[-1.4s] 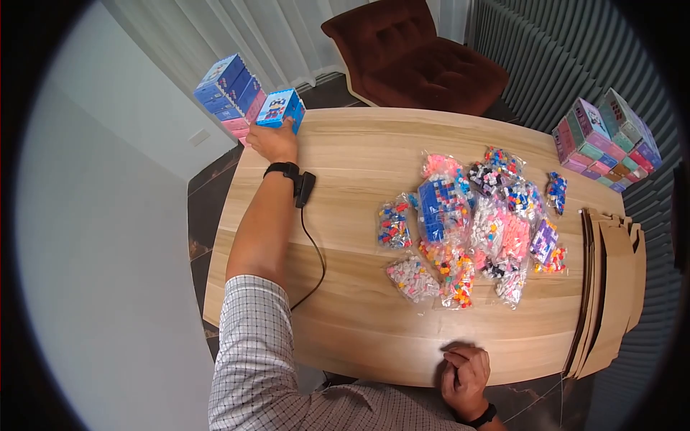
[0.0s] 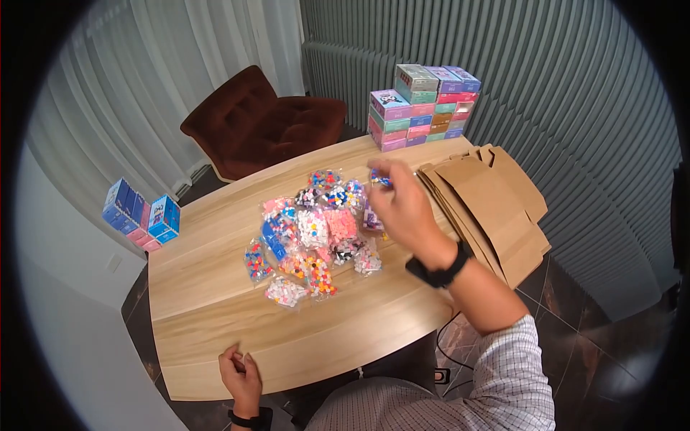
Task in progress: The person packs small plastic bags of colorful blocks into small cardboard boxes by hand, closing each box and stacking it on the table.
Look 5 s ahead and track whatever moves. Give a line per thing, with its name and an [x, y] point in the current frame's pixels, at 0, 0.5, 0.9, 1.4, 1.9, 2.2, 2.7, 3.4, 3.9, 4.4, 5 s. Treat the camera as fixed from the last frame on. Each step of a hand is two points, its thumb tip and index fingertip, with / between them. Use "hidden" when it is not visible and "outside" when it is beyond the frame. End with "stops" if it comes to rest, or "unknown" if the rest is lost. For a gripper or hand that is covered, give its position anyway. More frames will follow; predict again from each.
purple cartoon cardboard box: [390, 103] [389, 104] [389, 104] [325, 130] [281, 349] [293, 352] [285, 346] [275, 340] [280, 339] stops
bag of mostly white blocks: [286, 292] [286, 292] [286, 292] [286, 292] [286, 292] [286, 292] [286, 292] [277, 286] [314, 289] [295, 341] hidden
left hand: [246, 357]/[236, 347] [246, 357]/[238, 349] [246, 355]/[239, 346] [253, 360]/[236, 347] [291, 373]/[252, 335] [299, 376]/[275, 341] [292, 368]/[261, 338] [287, 366]/[248, 339] stops
right hand: [371, 191]/[374, 166] [386, 124]/[403, 102] [382, 118]/[403, 105] [333, 147]/[353, 126] [309, 364]/[287, 335] [322, 367]/[295, 338] [314, 345]/[298, 330] [297, 294]/[293, 291] [332, 281]/[326, 281] [297, 333]/[300, 327] [298, 355]/[287, 348]

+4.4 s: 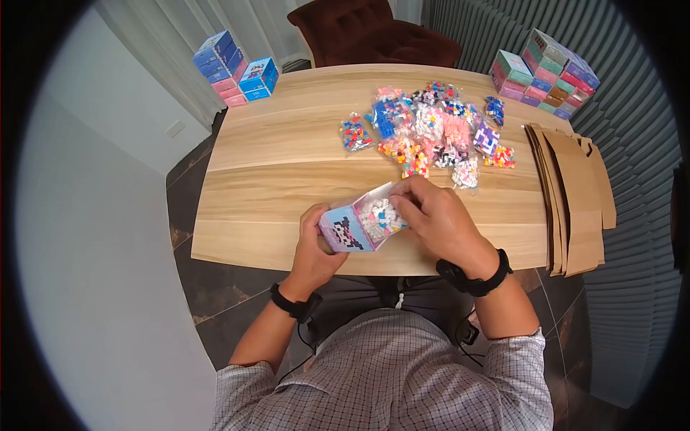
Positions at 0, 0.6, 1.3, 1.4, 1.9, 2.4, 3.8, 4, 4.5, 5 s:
purple cartoon cardboard box: [349, 227] [347, 224] [349, 220] [349, 220] [348, 221] [348, 220] [260, 68] [257, 60] stops
left hand: [348, 248]/[325, 207] [346, 246]/[323, 206] [350, 245]/[321, 206] [350, 245]/[322, 206] [350, 246]/[323, 207] [351, 245]/[324, 208] [266, 79]/[239, 74] [264, 67]/[238, 65] stops
right hand: [397, 202]/[399, 199] [380, 231]/[373, 218] [380, 231]/[379, 197] [376, 233]/[374, 198] [379, 228]/[374, 199] [362, 245]/[367, 202] [450, 235]/[453, 215] [451, 236]/[452, 218] stops

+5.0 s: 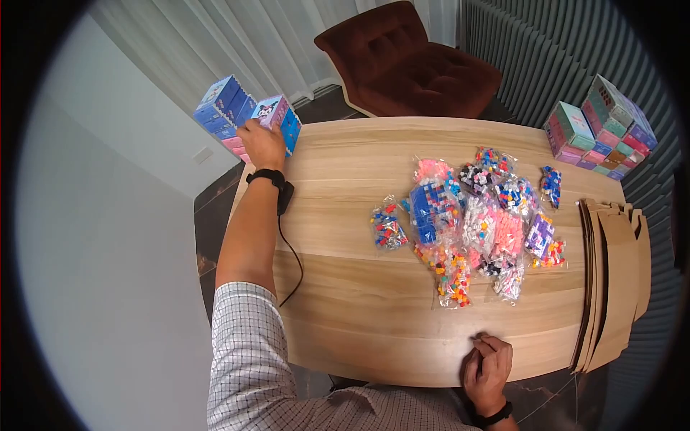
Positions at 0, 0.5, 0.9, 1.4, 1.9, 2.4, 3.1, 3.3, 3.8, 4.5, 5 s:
mint green cardboard box: [572, 125] [572, 125] [572, 125] [572, 125] [572, 123] [560, 115] [386, 346] [394, 353] [385, 344] [380, 345] [384, 330]
left hand: [275, 123]/[255, 121] [277, 138]/[257, 130] [327, 303]/[321, 292] [330, 338]/[327, 331] [330, 340]/[330, 339] [329, 340]/[330, 336] [377, 372]/[365, 328] [381, 376]/[377, 338] [384, 374]/[369, 328] [382, 367]/[358, 324] [379, 362]/[356, 323]
right hand: [479, 355]/[478, 343] [478, 356]/[481, 346] [485, 352]/[491, 337] [577, 163]/[599, 146] [572, 145]/[596, 137] [566, 133]/[586, 128] [408, 387]/[403, 355] [417, 395]/[416, 369] [420, 379]/[418, 357] [417, 385]/[419, 382] [424, 256]/[438, 215]

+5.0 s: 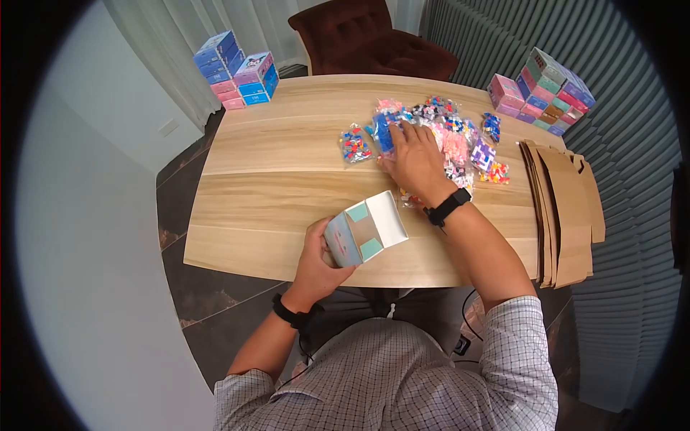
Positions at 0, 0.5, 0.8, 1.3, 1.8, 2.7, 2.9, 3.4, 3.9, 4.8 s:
large bag of blue, pink and mixed blocks: [390, 131] [400, 127] [414, 157] [398, 210] [380, 226] [374, 235] [373, 237] [377, 227] [375, 232] [372, 233]
right hand: [387, 158]/[396, 124] [415, 125]/[419, 116] [448, 140]/[437, 134] [424, 184]/[420, 175] [395, 207]/[399, 197] [396, 244]/[390, 229] [390, 246]/[384, 233] [385, 239]/[384, 223] [385, 226]/[382, 219] [397, 247]/[388, 226]

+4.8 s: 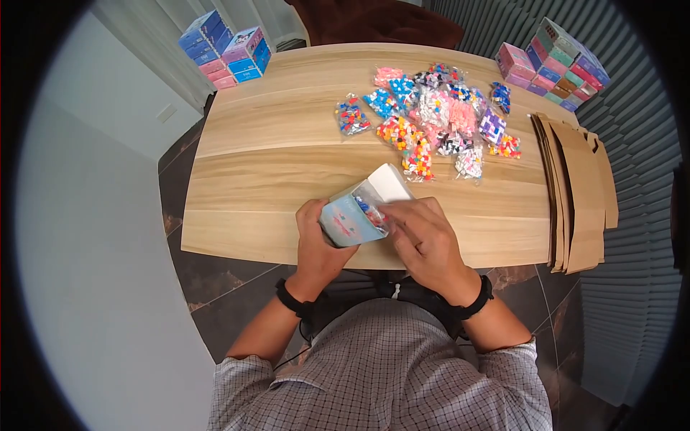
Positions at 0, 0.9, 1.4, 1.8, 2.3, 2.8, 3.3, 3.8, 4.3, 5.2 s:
mint green cardboard box: [353, 218] [358, 213] [356, 214] [357, 215] [356, 216] [353, 208] [361, 211] [370, 218] [371, 219] [376, 215]
left hand: [354, 239]/[324, 200] [359, 240]/[326, 194] [359, 237]/[328, 196] [359, 238]/[330, 196] [358, 237]/[329, 199] [361, 236]/[323, 192] [358, 246]/[318, 193] [363, 249]/[336, 199] stops
right hand: [398, 229]/[386, 205] [385, 222]/[381, 198] [383, 213]/[383, 198] [384, 210]/[385, 197] [376, 208]/[381, 198] [377, 229]/[374, 203] [399, 207]/[394, 193] [400, 200]/[397, 192] [399, 208]/[396, 190] [406, 208]/[400, 193]

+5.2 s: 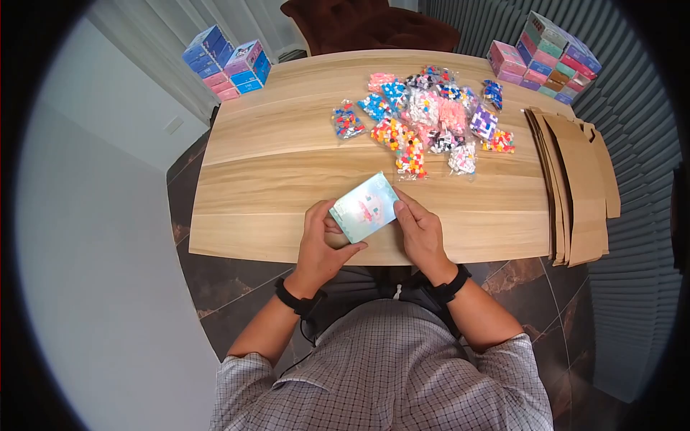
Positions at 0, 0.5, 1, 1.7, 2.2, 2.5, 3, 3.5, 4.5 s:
mint green cardboard box: [364, 208] [361, 201] [268, 127] [238, 39] [243, 39] stops
left hand: [361, 247]/[333, 200] [357, 240]/[328, 198] [278, 153]/[245, 142] [245, 47]/[216, 53] [245, 49]/[226, 51] [245, 49]/[226, 53] [277, 85]/[271, 81] [301, 220]/[299, 216] [307, 218]/[307, 216]
right hand: [398, 204]/[392, 191] [407, 200]/[402, 183] [450, 223]/[449, 208] [441, 226]/[432, 216] [438, 225]/[429, 217] [438, 227]/[430, 217] [438, 230]/[435, 220] [455, 211]/[452, 197] [502, 65]/[516, 63]

